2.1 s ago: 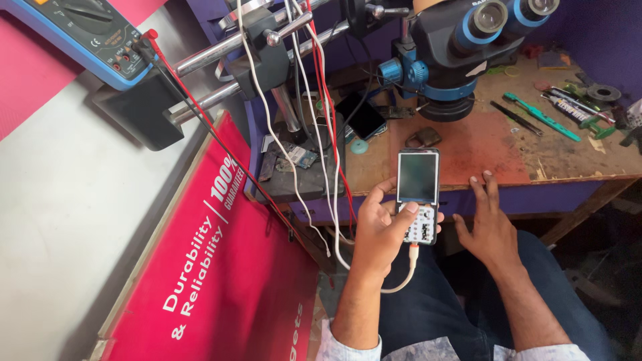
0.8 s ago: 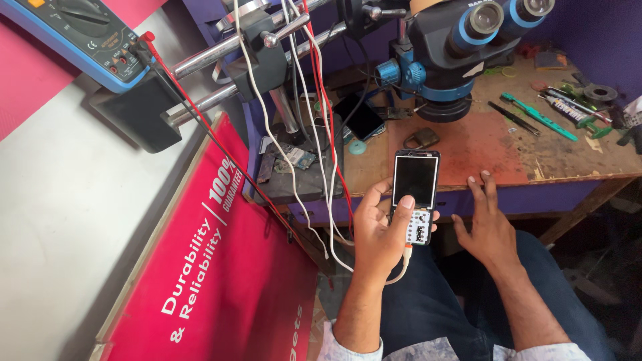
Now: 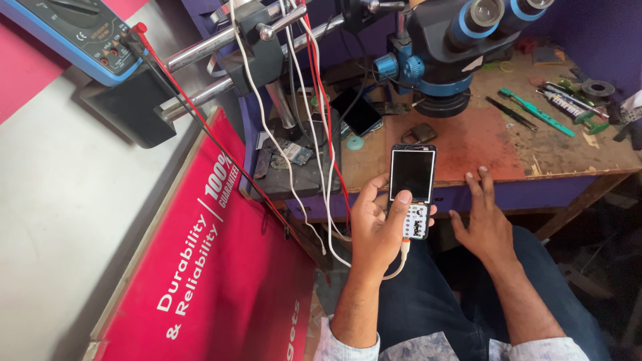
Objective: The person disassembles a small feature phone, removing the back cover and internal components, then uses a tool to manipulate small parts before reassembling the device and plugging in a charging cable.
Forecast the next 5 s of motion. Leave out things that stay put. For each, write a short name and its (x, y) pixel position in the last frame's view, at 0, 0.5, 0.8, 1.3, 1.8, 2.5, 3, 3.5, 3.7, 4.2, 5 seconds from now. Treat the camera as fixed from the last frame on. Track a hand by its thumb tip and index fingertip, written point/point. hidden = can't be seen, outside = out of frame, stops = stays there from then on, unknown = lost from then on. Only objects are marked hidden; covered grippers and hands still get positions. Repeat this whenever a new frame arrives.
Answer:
small feature phone: (410, 193) (410, 193) (414, 197) (413, 196) (414, 195) (422, 195) (466, 221) (471, 225) (467, 225) (460, 219) (474, 230)
left hand: (407, 192)/(403, 174) (406, 192)/(401, 175) (412, 196)/(404, 176) (413, 197)/(402, 175) (415, 196)/(403, 176) (421, 202)/(412, 180) (465, 229)/(459, 205) (469, 237)/(466, 212) (465, 230)/(462, 205) (454, 232)/(451, 190) (460, 242)/(457, 230)
right hand: (453, 215)/(472, 174) (453, 215)/(472, 175) (452, 215)/(471, 175) (452, 215)/(471, 175) (452, 215)/(471, 175) (451, 214)/(472, 174) (522, 223)/(515, 204) (516, 220)/(515, 214) (514, 219)/(518, 202) (481, 228)/(510, 202) (519, 239)/(514, 232)

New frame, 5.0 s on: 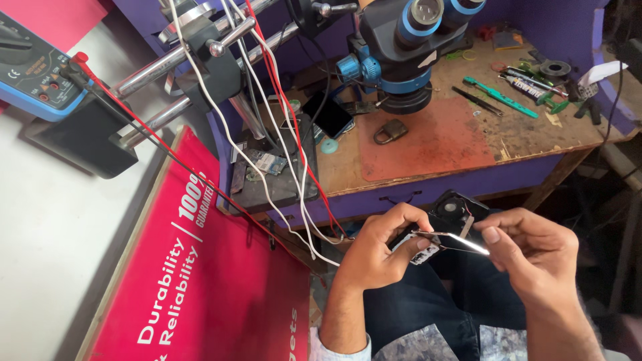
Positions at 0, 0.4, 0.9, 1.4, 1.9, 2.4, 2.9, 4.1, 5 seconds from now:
small feature phone: (444, 228) (444, 229) (437, 227) (427, 225) (430, 226) (367, 192) (381, 193) (384, 194) (377, 195)
white charging cable: (308, 236) (306, 237) (309, 240) (301, 246) (300, 250) (320, 234) (332, 204) (339, 199) (383, 248)
left hand: (431, 243)/(426, 230) (428, 243)/(429, 231) (427, 235)/(421, 201) (420, 223)/(424, 201) (422, 224)/(426, 205) (358, 191)/(357, 176) (380, 196)/(380, 188) (381, 197)/(383, 187) (385, 204)/(376, 188)
right hand: (490, 231)/(484, 224) (479, 230)/(476, 220) (482, 206)/(483, 203) (458, 211)/(453, 199) (460, 210)/(455, 204) (396, 252)/(401, 231) (421, 233)/(428, 216) (428, 237)/(434, 223) (427, 236)/(437, 228)

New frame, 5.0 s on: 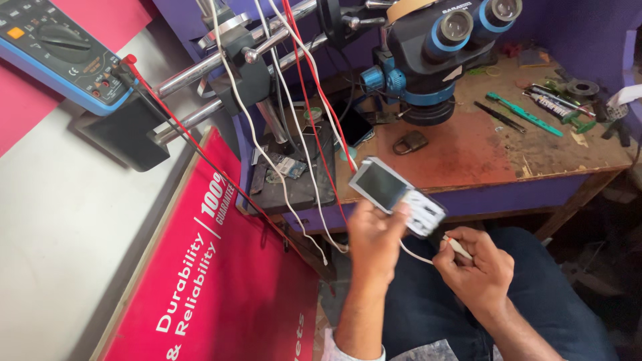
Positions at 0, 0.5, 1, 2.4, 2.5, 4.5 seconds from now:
small feature phone: (397, 198) (399, 212) (473, 251) (494, 260) (493, 258) hidden
white charging cable: (403, 247) (354, 171) stops
left hand: (405, 207)/(396, 191) (387, 210)/(404, 197) (452, 239)/(479, 241) (463, 256)/(494, 251) (464, 253)/(492, 250) unknown
right hand: (444, 241)/(454, 233) (388, 306)/(379, 293) (490, 281)/(506, 263) (528, 283)/(540, 281) (528, 284)/(538, 280) (558, 242)/(554, 219)

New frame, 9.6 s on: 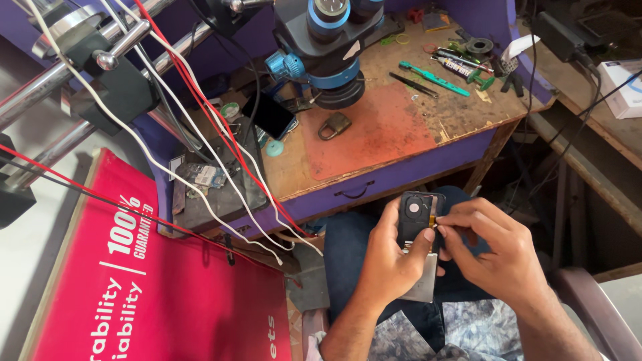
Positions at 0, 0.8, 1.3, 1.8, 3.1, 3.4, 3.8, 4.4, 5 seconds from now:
small feature phone: (418, 241) (420, 245) (420, 246) (425, 248) (426, 250) (429, 250) (428, 248) stops
left hand: (432, 231)/(426, 199) (444, 235)/(434, 228) (437, 235)/(430, 238) (439, 239)/(434, 242) (440, 240)/(437, 241) (433, 240)/(433, 233) (431, 236)/(426, 219) (428, 231)/(419, 192) (437, 237)/(425, 199)
right hand: (444, 229)/(444, 217) (453, 226)/(453, 218) (452, 231)/(454, 219) (449, 235)/(451, 221) (448, 243)/(448, 219) (447, 241)/(453, 224) (446, 241)/(449, 223) (461, 231)/(460, 218) (446, 230)/(446, 216)

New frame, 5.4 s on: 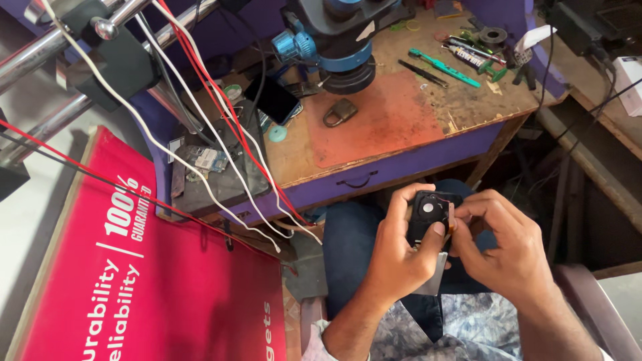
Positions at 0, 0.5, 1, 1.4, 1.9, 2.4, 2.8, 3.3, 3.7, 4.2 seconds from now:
left hand: (442, 225)/(432, 187) (443, 223)/(431, 189) (437, 223)/(432, 189) (441, 224)/(433, 191) (443, 224)/(434, 192) (432, 217)/(422, 186) (442, 219)/(428, 187) (453, 228)/(449, 197) stops
right hand: (455, 221)/(460, 213) (457, 222)/(459, 211) (456, 226)/(460, 216) (461, 221)/(468, 212) (459, 221)/(459, 215) (467, 225)/(457, 203) (453, 220)/(466, 208) (466, 216)/(465, 198) (464, 216)/(463, 205) (473, 216)/(462, 202)

